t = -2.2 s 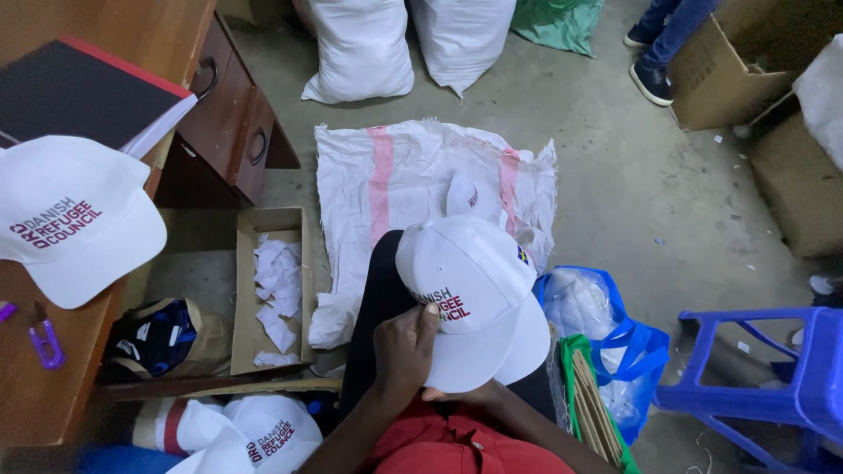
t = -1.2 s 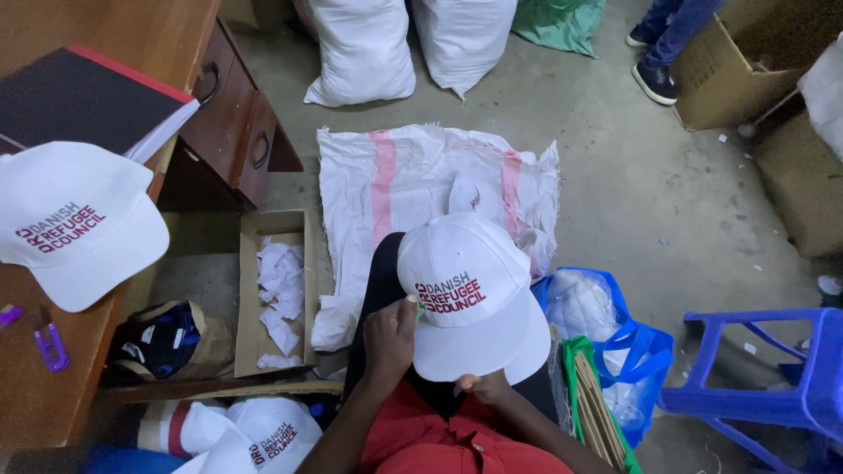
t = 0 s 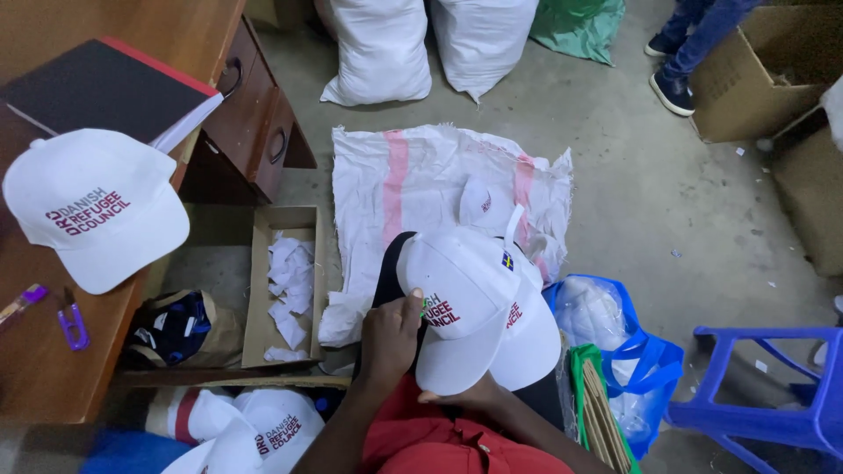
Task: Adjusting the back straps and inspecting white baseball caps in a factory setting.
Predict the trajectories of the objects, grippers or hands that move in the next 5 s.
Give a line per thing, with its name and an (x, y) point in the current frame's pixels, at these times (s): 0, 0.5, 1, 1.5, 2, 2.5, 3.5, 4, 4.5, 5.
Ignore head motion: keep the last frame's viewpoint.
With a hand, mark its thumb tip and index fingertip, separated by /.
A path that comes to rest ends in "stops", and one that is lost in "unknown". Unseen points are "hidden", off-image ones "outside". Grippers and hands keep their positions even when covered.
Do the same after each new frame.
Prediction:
white baseball cap: (456, 308) (452, 298) (442, 314) (463, 308) (434, 322) (428, 324) (421, 317) (428, 322) stops
green lighter: (427, 305) (422, 327) (423, 293) (93, 339) (76, 364) (58, 391) stops
purple thread snips: (72, 323) (72, 323) (72, 323) (57, 321) (45, 319) (170, 307) (444, 348) stops
left hand: (417, 296)/(415, 330) (433, 338)/(446, 342) (431, 301)/(440, 296) (110, 342)/(69, 332) (65, 330)/(44, 330) (189, 292)/(193, 281) (443, 353)/(424, 299) (436, 367)/(439, 334) (434, 370)/(444, 339) (433, 359)/(436, 329)
right hand: (437, 419)/(443, 343) (456, 417)/(458, 338) (490, 362)/(460, 325) (498, 376)/(472, 331) (456, 421)/(457, 358) (502, 389)/(452, 347) (465, 355)/(453, 320) (470, 364)/(463, 326) (468, 369)/(460, 333) (466, 372)/(460, 329)

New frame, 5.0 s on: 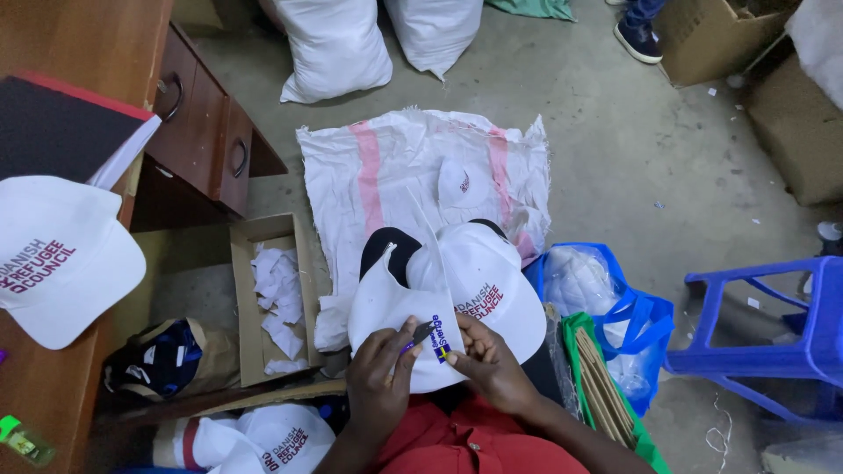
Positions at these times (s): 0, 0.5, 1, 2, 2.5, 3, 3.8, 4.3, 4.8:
white baseball cap: (406, 316) (412, 327) (396, 328) (405, 327) (407, 323) (400, 336) (396, 345) (386, 268) (467, 275)
purple thread snips: (415, 342) (371, 340) (135, 360) (414, 344) (35, 336) (52, 404) stops
left hand: (415, 352)/(413, 322) (387, 336)/(381, 308) (170, 353)/(150, 339) (416, 352)/(416, 327) (86, 334)/(60, 336) (255, 362)/(274, 350) (395, 367)/(400, 374) (370, 340)/(382, 323) (456, 326)/(437, 299)
right hand: (450, 361)/(440, 318) (456, 358)/(448, 314) (443, 363)/(435, 316) (449, 368)/(439, 323) (457, 360)/(445, 314) (431, 372)/(416, 331) (446, 259)/(388, 289) (431, 292)/(426, 294) (467, 289)/(456, 321)

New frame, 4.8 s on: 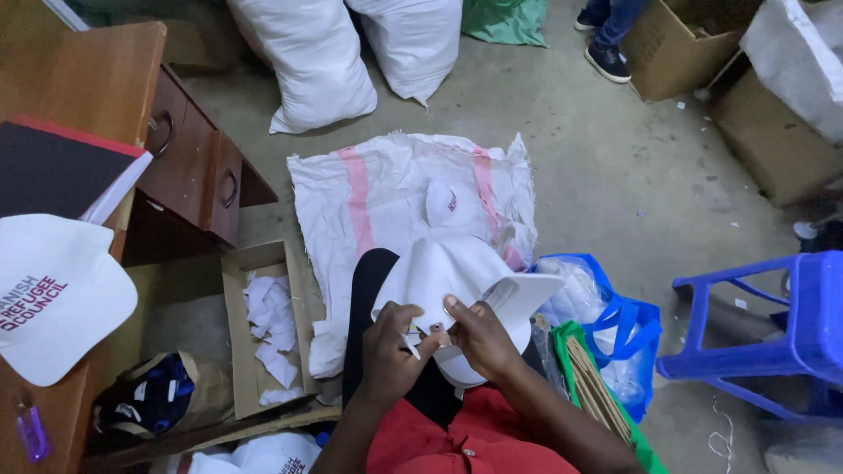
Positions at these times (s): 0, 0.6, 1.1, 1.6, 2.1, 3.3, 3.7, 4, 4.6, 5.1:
white baseball cap: (450, 287) (460, 294) (469, 291) (457, 291) (461, 286) (454, 285) stops
left hand: (442, 338)/(421, 312) (430, 366)/(440, 354) (431, 358)/(402, 308) (374, 408)/(396, 332) (436, 338)/(425, 316) (415, 339)/(410, 339) (414, 340)/(407, 340) (414, 338)/(407, 337) (418, 339)/(418, 341) (414, 340)/(417, 339)
right hand: (452, 301)/(443, 333) (440, 342)/(447, 321) (445, 327)/(438, 314) (453, 313)/(441, 298) (443, 318)/(437, 309) (440, 316)/(436, 316) (443, 317)/(438, 314) (439, 321)/(435, 311) (436, 329)/(432, 318) (440, 330)/(435, 311)

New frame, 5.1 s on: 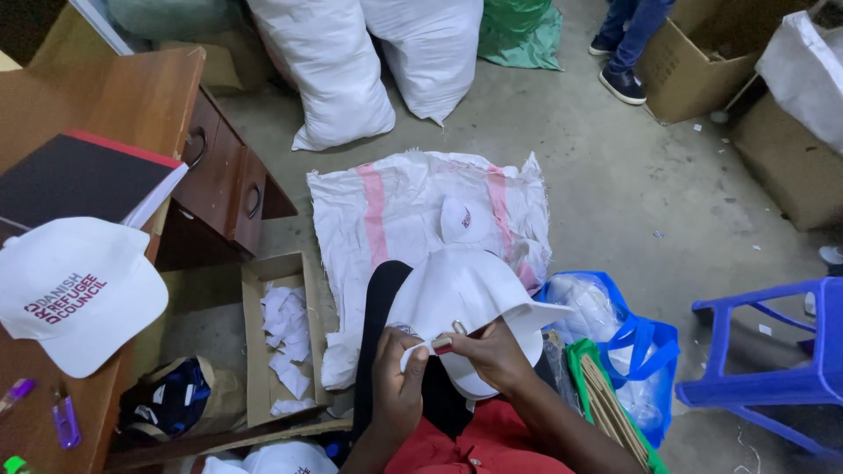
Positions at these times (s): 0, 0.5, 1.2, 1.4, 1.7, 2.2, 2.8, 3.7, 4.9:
white baseball cap: (464, 298) (463, 298) (469, 293) (468, 292) (467, 294) (466, 295) (462, 312) (445, 308) (469, 324)
left hand: (424, 348)/(426, 347) (431, 348)/(430, 350) (437, 352)/(431, 355) (439, 351)/(436, 351) (442, 353)/(437, 352) (444, 353)/(448, 343) (451, 379)/(453, 373) (447, 379)/(446, 367) (415, 363)/(399, 390)
right hand: (449, 340)/(444, 322) (450, 341)/(441, 331) (454, 337)/(450, 320) (454, 338)/(451, 326) (454, 341)/(449, 321) (461, 337)/(458, 326) (448, 358)/(458, 365) (436, 360)/(431, 337) (447, 382)/(462, 344)

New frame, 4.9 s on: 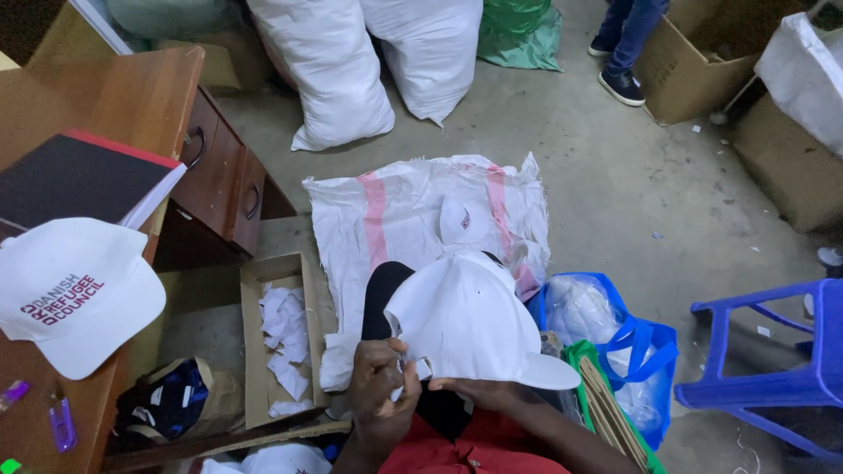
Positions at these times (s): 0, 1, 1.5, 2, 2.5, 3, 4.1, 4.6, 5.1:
white baseball cap: (468, 327) (473, 327) (473, 329) (473, 334) (474, 326) (484, 333) (479, 311) (462, 309) (448, 349)
left hand: (414, 367)/(398, 394) (415, 360)/(398, 373) (429, 369)/(411, 376) (424, 364)/(406, 375) (429, 350)/(417, 363) (422, 344)/(423, 355) (448, 350)/(427, 332) (445, 349)/(434, 334) (398, 412)/(418, 380)
right hand: (447, 385)/(461, 347) (452, 362)/(480, 308) (471, 349)/(492, 305) (486, 347)/(503, 309) (492, 349)/(507, 315) (500, 351)/(513, 322) (471, 330)/(467, 311) (482, 314)/(472, 295) (481, 345)/(455, 321)

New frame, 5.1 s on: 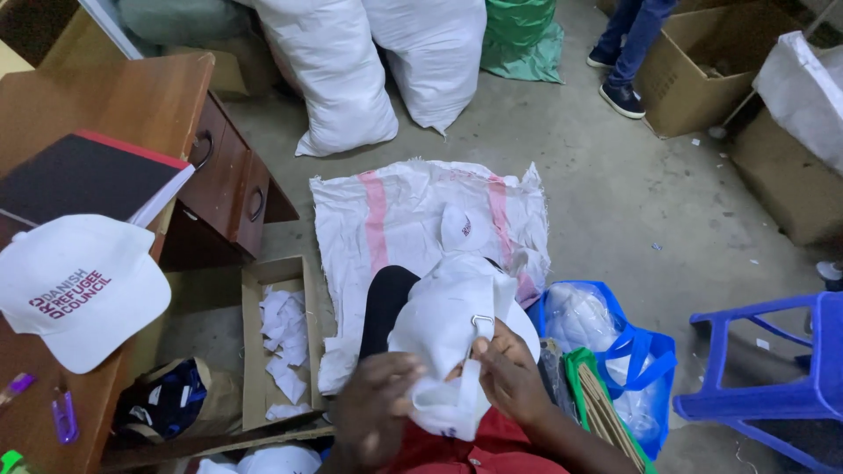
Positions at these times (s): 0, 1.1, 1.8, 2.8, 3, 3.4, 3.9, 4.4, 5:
white baseball cap: (448, 345) (389, 301) (268, 433) (288, 469) stops
white baseball cap: (507, 313) (507, 313) (486, 315) (484, 307) (451, 299) (413, 340) (397, 353) (412, 335) (419, 332)
purple thread snips: (65, 413) (65, 413) (65, 413) (65, 413) (65, 413) (65, 413) (257, 398) (415, 386) (410, 381)
left hand: (396, 407)/(417, 376) (316, 310)/(324, 300) (236, 409)/(233, 407) (425, 292)/(405, 282) (388, 306)/(380, 294) (349, 334)/(350, 322) (89, 424)/(65, 403) (414, 407)/(417, 375) (411, 401)/(414, 372)
right hand: (480, 344)/(454, 320) (501, 316)/(495, 276) (469, 376)/(462, 368) (527, 339)/(519, 331) (496, 374)/(473, 338) (487, 353)/(467, 329) (483, 341)/(453, 335) (490, 345)/(458, 348) (474, 384)/(441, 365)

